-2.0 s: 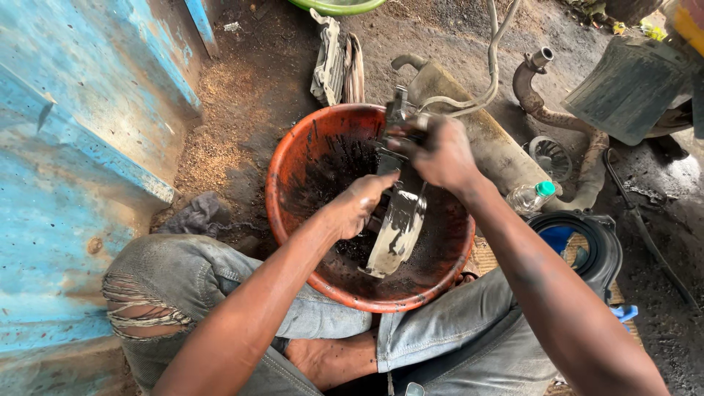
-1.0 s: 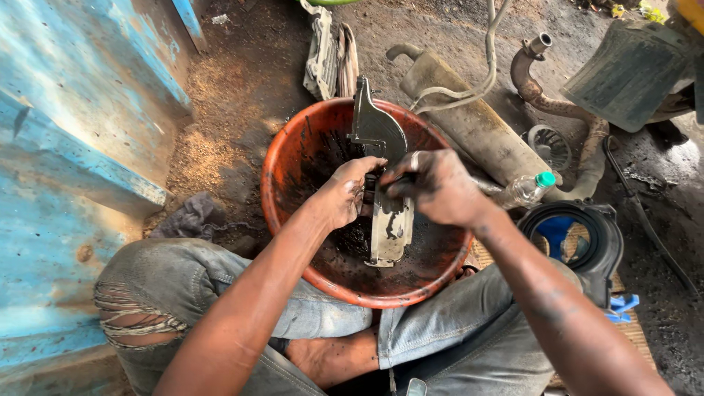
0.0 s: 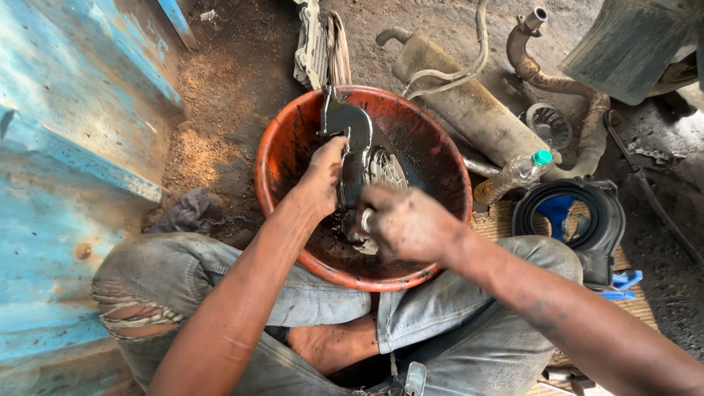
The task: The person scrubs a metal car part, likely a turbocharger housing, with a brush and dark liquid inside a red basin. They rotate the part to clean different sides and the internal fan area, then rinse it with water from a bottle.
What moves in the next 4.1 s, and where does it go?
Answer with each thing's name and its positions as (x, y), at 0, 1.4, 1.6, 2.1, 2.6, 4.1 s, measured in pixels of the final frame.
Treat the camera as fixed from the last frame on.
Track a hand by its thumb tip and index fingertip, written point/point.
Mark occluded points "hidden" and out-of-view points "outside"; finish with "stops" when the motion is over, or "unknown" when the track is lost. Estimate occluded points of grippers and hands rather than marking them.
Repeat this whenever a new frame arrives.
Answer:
small dark scrubber: (352, 225) (421, 161) (412, 174) (405, 189) (391, 189) (324, 168)
left hand: (348, 135)/(363, 144) (330, 134)/(343, 150) (328, 140)/(332, 155) (309, 132)/(311, 123) (316, 134)/(324, 149) (326, 138)/(332, 148)
right hand: (378, 228)/(368, 220) (431, 163)/(420, 159) (413, 187)/(416, 171) (415, 204)/(414, 185) (396, 192)/(390, 182) (333, 165)/(327, 154)

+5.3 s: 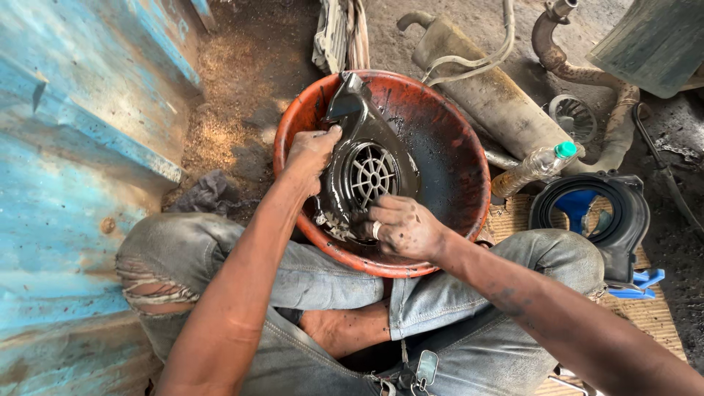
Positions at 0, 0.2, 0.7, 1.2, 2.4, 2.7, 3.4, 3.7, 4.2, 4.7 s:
black fan cover with round grille: (365, 160) (363, 158) (361, 158) (361, 154) (411, 156) (414, 152) (417, 152) (412, 147) (412, 141) (406, 134)
small dark scrubber: (359, 225) (365, 225) (405, 165) (403, 170) (414, 98) (424, 116) (421, 118) (429, 143) hidden hidden
left hand: (339, 125)/(342, 142) (337, 126)/(342, 142) (337, 125)/(344, 141) (336, 111)/(347, 107) (403, 60)/(402, 63) (391, 53)/(396, 56) (419, 68)/(424, 76) (409, 71)/(416, 79) (397, 68)/(410, 71) (392, 56)/(404, 64)
right hand: (386, 243)/(367, 231) (392, 238)/(368, 229) (412, 164)/(408, 158) (411, 187)/(404, 172) (426, 97)/(426, 90) (441, 116)/(435, 107) (440, 121)/(420, 100) (456, 147)/(435, 131) (445, 152)/(434, 133) (437, 140)/(425, 130)

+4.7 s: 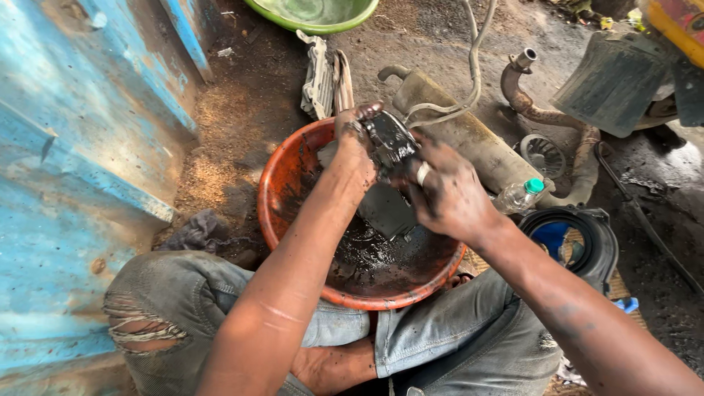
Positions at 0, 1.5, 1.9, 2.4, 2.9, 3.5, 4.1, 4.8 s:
black fan cover with round grille: (388, 176) (388, 175) (386, 176) (377, 168) (376, 164) (373, 163) (371, 186) (362, 183)
small dark scrubber: hidden hidden hidden (395, 165) (402, 186) (413, 169) (362, 134) (368, 126)
left hand: (373, 108)/(383, 115) (372, 106)/(381, 108) (371, 104)/(380, 107) (353, 104)/(363, 107) (346, 97)/(356, 100) (336, 98)/(346, 102) (344, 103)/(357, 110) (335, 111)/(352, 122)
right hand: (412, 183)/(400, 175) (421, 187)/(398, 182) (408, 180)/(394, 176) (408, 166)/(406, 148) (407, 188)/(408, 180) (417, 167)/(418, 165) (359, 128)/(359, 122) (367, 128)/(366, 115)

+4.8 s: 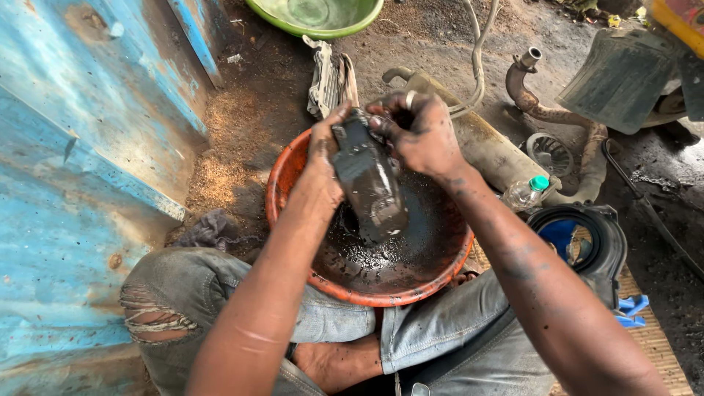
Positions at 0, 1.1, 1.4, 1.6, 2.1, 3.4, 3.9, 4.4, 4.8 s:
black fan cover with round grille: (368, 178) (345, 164) (361, 164) (389, 173) (359, 175) (375, 179) (380, 170) (374, 175) (377, 177)
small dark scrubber: (374, 122) (386, 178) (422, 197) (430, 196) (403, 203) (392, 210) (366, 222) (364, 226) (350, 247)
left hand: (342, 109)/(358, 119) (303, 93)/(325, 109) (329, 95)/(341, 105) (447, 136)/(454, 141) (389, 261)/(361, 211) (342, 175)/(339, 157) (361, 174)/(351, 145) (352, 189)/(343, 157) (347, 189)/(345, 158)
right hand: (373, 123)/(372, 112) (397, 187)/(393, 175) (434, 199)/(421, 199) (431, 201)/(431, 196) (412, 210)/(414, 200) (407, 215)/(390, 205) (377, 228)/(368, 219) (374, 226)/(364, 220) (355, 248)/(345, 244)

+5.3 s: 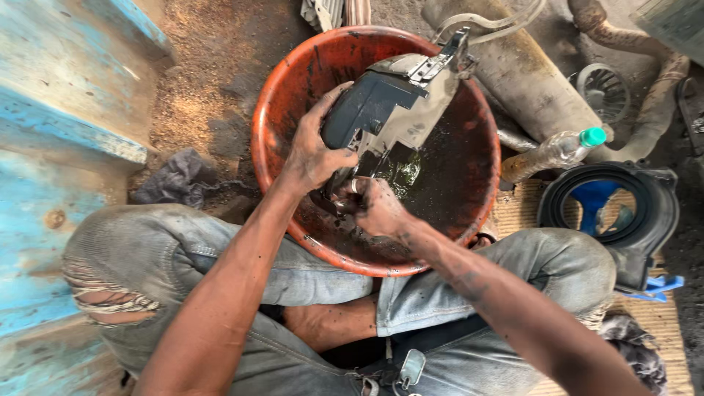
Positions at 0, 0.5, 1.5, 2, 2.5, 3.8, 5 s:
black fan cover with round grille: (383, 121) (390, 121) (350, 130) (353, 127) (355, 123) (356, 108) (359, 109)
small dark scrubber: (341, 198) (349, 192) (419, 157) (388, 152) (388, 153) (396, 161) (417, 137)
left hand: (351, 155)/(353, 88) (355, 161)/(362, 91) (341, 114)/(336, 83) (344, 122)/(346, 91) (345, 115)/(348, 91) (344, 82)/(343, 17) (344, 96)/(339, 32)
right hand: (363, 212)/(346, 201) (352, 202)/(347, 191) (423, 166)/(414, 161) (392, 154)/(380, 147) (405, 160)/(388, 155) (400, 175)/(399, 175) (417, 140)/(416, 133)

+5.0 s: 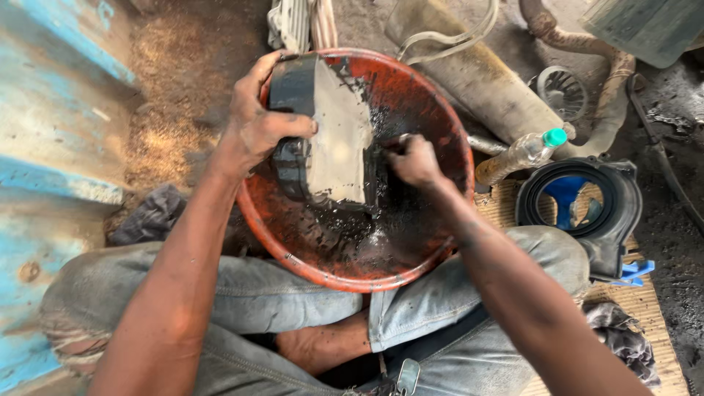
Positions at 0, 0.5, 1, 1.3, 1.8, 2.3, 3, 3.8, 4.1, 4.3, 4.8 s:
black fan cover with round grille: (324, 134) (321, 142) (319, 135) (305, 129) (309, 130) (309, 132) (309, 138) (300, 129) stops
small dark scrubber: (388, 151) (385, 176) (380, 166) (398, 165) (366, 168) (375, 170) (374, 181) (340, 151) (333, 145) (320, 162) (339, 183)
left hand: (307, 124)/(298, 62) (294, 126)/(287, 70) (297, 127)/(291, 65) (289, 122)/(276, 58) (294, 122)/(274, 44) (295, 123)/(278, 57) (289, 127)/(275, 56) (276, 110)/(279, 52) (281, 116)/(276, 63) (281, 111)/(282, 63) (277, 110)/(281, 65)
right hand: (388, 154)/(387, 147) (391, 187)/(387, 181) (373, 170)/(373, 163) (402, 172)/(399, 160) (383, 179)/(367, 162) (379, 172)/(372, 161) (378, 195)/(387, 182) (342, 153)/(338, 143) (341, 148)/(334, 147) (336, 165)/(327, 157) (349, 178)/(335, 173)

